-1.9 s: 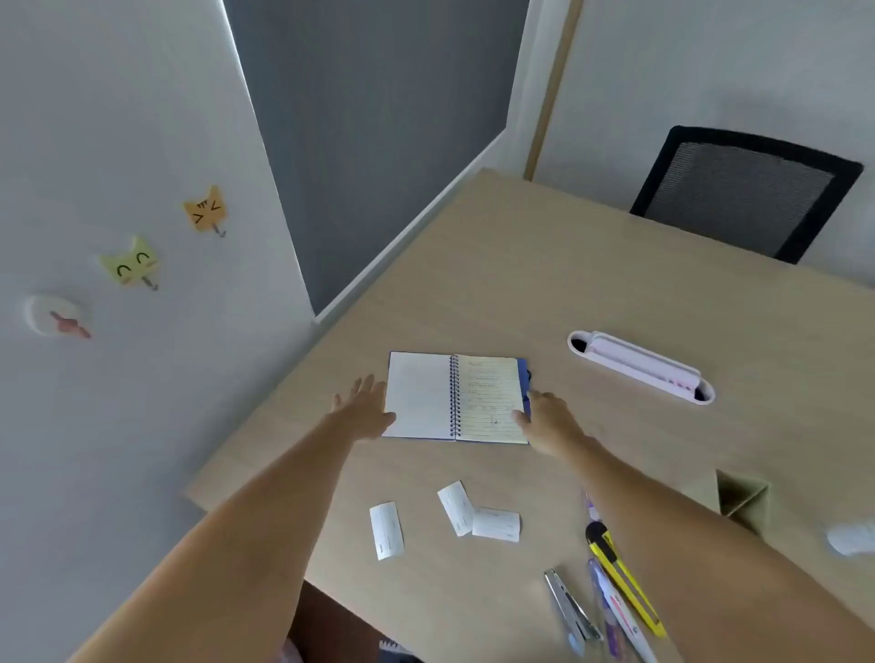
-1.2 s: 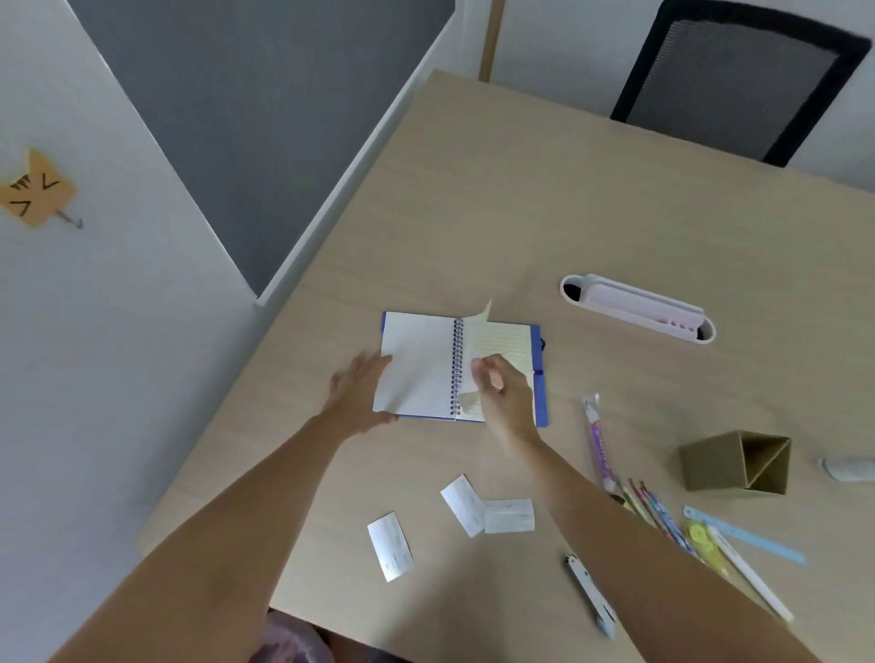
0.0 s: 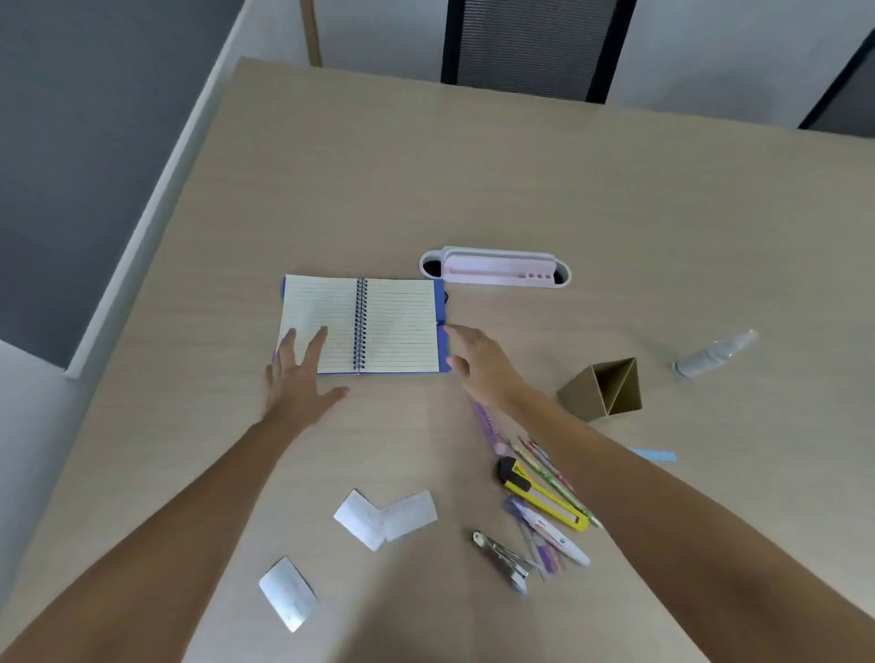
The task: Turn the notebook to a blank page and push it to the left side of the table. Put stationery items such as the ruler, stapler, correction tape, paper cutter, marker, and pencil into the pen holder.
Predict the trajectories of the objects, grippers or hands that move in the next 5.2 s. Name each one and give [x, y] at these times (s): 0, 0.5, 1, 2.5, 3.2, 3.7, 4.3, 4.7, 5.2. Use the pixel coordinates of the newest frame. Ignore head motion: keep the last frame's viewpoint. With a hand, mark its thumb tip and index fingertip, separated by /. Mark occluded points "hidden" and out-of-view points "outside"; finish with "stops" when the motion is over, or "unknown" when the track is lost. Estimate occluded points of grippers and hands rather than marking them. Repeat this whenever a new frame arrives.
long clear and purple ruler: [503, 458] [503, 458] [497, 459] [618, 323] [597, 300] stops
short light blue ruler: [654, 455] [654, 455] [616, 455] [669, 334] [663, 365] stops
small metal stapler: [502, 561] [502, 561] [502, 561] [502, 561] [502, 561] [508, 547] [578, 371] [581, 382] [576, 401]
white correction pen with purple cap: [550, 532] [550, 532] [550, 532] [550, 532] [550, 532] [542, 524] [648, 384] [628, 397] [621, 398]
left hand: [347, 389]/[321, 330] [484, 438]/[476, 403] [518, 431]/[469, 373] [677, 280]/[668, 274] [491, 553]/[503, 518] [496, 554]/[501, 551] [586, 367]/[578, 342] [592, 375]/[598, 343] [594, 487]/[596, 458]
right hand: [456, 356]/[451, 326] [660, 472]/[650, 459] [637, 463]/[638, 459] [649, 339]/[645, 345] [639, 489]/[637, 498] [567, 532]/[577, 532] [653, 387]/[656, 383] [633, 408]/[637, 406] [669, 543]/[653, 521]

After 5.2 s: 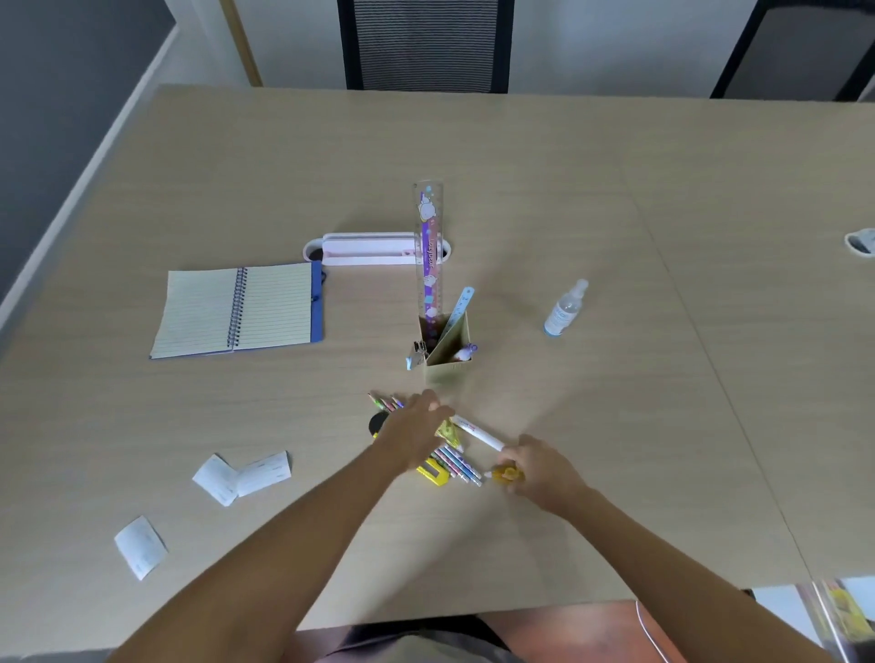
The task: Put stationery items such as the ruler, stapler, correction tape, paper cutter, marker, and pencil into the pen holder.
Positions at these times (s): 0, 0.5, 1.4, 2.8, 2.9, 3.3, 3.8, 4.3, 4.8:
short light blue ruler: [458, 312] [458, 312] [458, 312] [458, 312] [458, 312] [458, 312] [458, 312] [451, 297] [445, 284]
yellow-green correction tape: [450, 433] [453, 389] hidden hidden hidden hidden hidden hidden hidden
orange correction tape: [505, 473] [523, 397] [459, 345] hidden hidden hidden hidden hidden hidden
yellow and black paper cutter: [428, 468] [428, 468] [408, 456] [443, 323] stops
white marker: [480, 435] [480, 435] [480, 425] [455, 337] stops
bunch of blue pencils: [459, 463] [459, 463] [459, 463] [439, 403] [439, 403] [463, 420] [550, 336] [462, 297] [460, 305]
green and red pencils: [388, 405] [388, 405] [388, 405] [388, 405] [388, 405] [440, 441] [379, 478] [376, 266] [437, 308]
left hand: [440, 437]/[448, 412] [445, 396]/[441, 383] [382, 465]/[389, 429] [424, 309]/[407, 292] [385, 336]/[372, 333] [425, 396]/[410, 407] [378, 425]/[375, 421] [371, 252]/[380, 268] [442, 322]/[430, 319]
right hand: [508, 484]/[500, 467] [511, 405]/[518, 391] [485, 437]/[494, 426] [471, 420]/[468, 416] [469, 420]/[468, 411] [494, 439]/[493, 429] [534, 339]/[529, 349] [442, 304]/[464, 322] [508, 343]/[490, 330]

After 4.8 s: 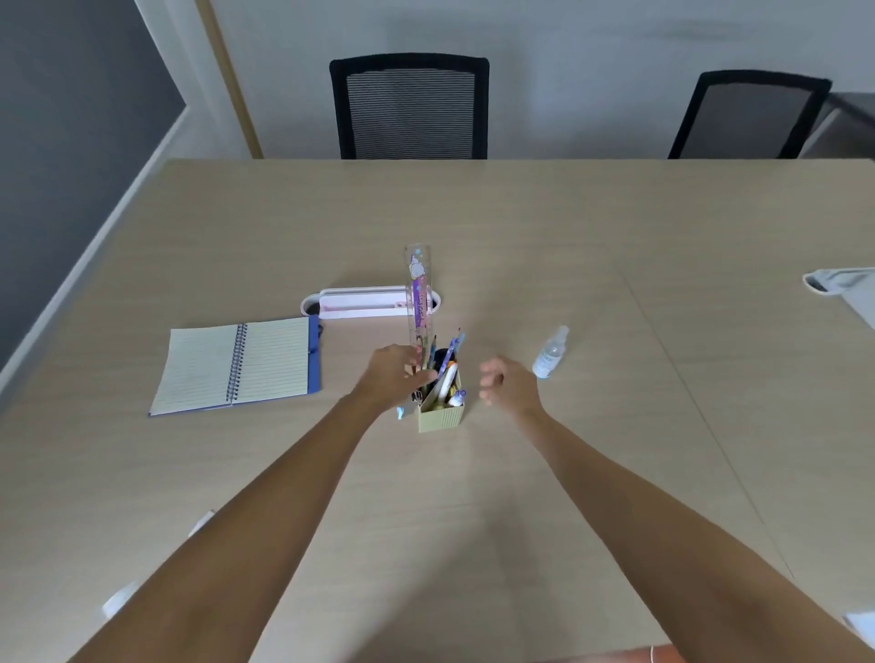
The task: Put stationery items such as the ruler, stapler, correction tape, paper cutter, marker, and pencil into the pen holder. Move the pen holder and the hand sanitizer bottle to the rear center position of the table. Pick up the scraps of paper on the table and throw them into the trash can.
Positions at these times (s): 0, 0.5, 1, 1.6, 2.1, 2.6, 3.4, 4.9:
long clear and purple ruler: [420, 306] [393, 302] [352, 235] [350, 225] [350, 225] [350, 225] [350, 225] hidden
short light blue ruler: [435, 330] [430, 323] [389, 265] [387, 260] [387, 260] [387, 260] [387, 260] hidden
small metal stapler: [407, 406] [393, 392] [344, 316] [342, 309] [342, 309] [342, 309] hidden hidden
white correction pen with purple cap: [458, 398] [442, 379] [388, 315] [384, 307] [384, 307] [384, 307] [384, 307] hidden
yellow and black paper cutter: [440, 366] [407, 353] [360, 286] hidden hidden hidden hidden hidden
white marker: [447, 381] [427, 365] [380, 302] [378, 295] [378, 295] [378, 295] [378, 295] hidden
bunch of blue pencils: [450, 354] [420, 346] [378, 277] [373, 271] [373, 271] [373, 271] [373, 271] hidden
green and red pencils: [428, 358] [405, 340] [369, 278] [369, 272] [369, 272] [369, 272] [369, 272] hidden
olive pen holder: [439, 405] [420, 384] [372, 323] [371, 318] [371, 318] [371, 318] [371, 318] hidden
hand sanitizer bottle: [550, 353] [550, 353] [550, 353] [550, 353] [535, 342] [404, 294] [390, 312] hidden
white paper scrap: [119, 600] [119, 600] [119, 600] [119, 600] [119, 600] [119, 600] [138, 597] outside
white paper scrap: [202, 524] [202, 524] [202, 524] [202, 524] [202, 524] [202, 524] [202, 524] outside
white paper scrap: [262, 527] [262, 527] [262, 527] [262, 527] [262, 527] [262, 527] [262, 527] outside
left hand: [434, 370]/[422, 368] [387, 387]/[396, 389] [341, 316]/[352, 317] [359, 354]/[357, 348] [393, 408]/[384, 378] [393, 411]/[384, 382] [144, 616]/[110, 583] outside
right hand: [497, 388]/[479, 376] [444, 389]/[429, 385] [388, 321]/[387, 316] [447, 374]/[444, 371] [520, 356]/[534, 350] [403, 315]/[414, 297] [281, 516]/[303, 518] outside

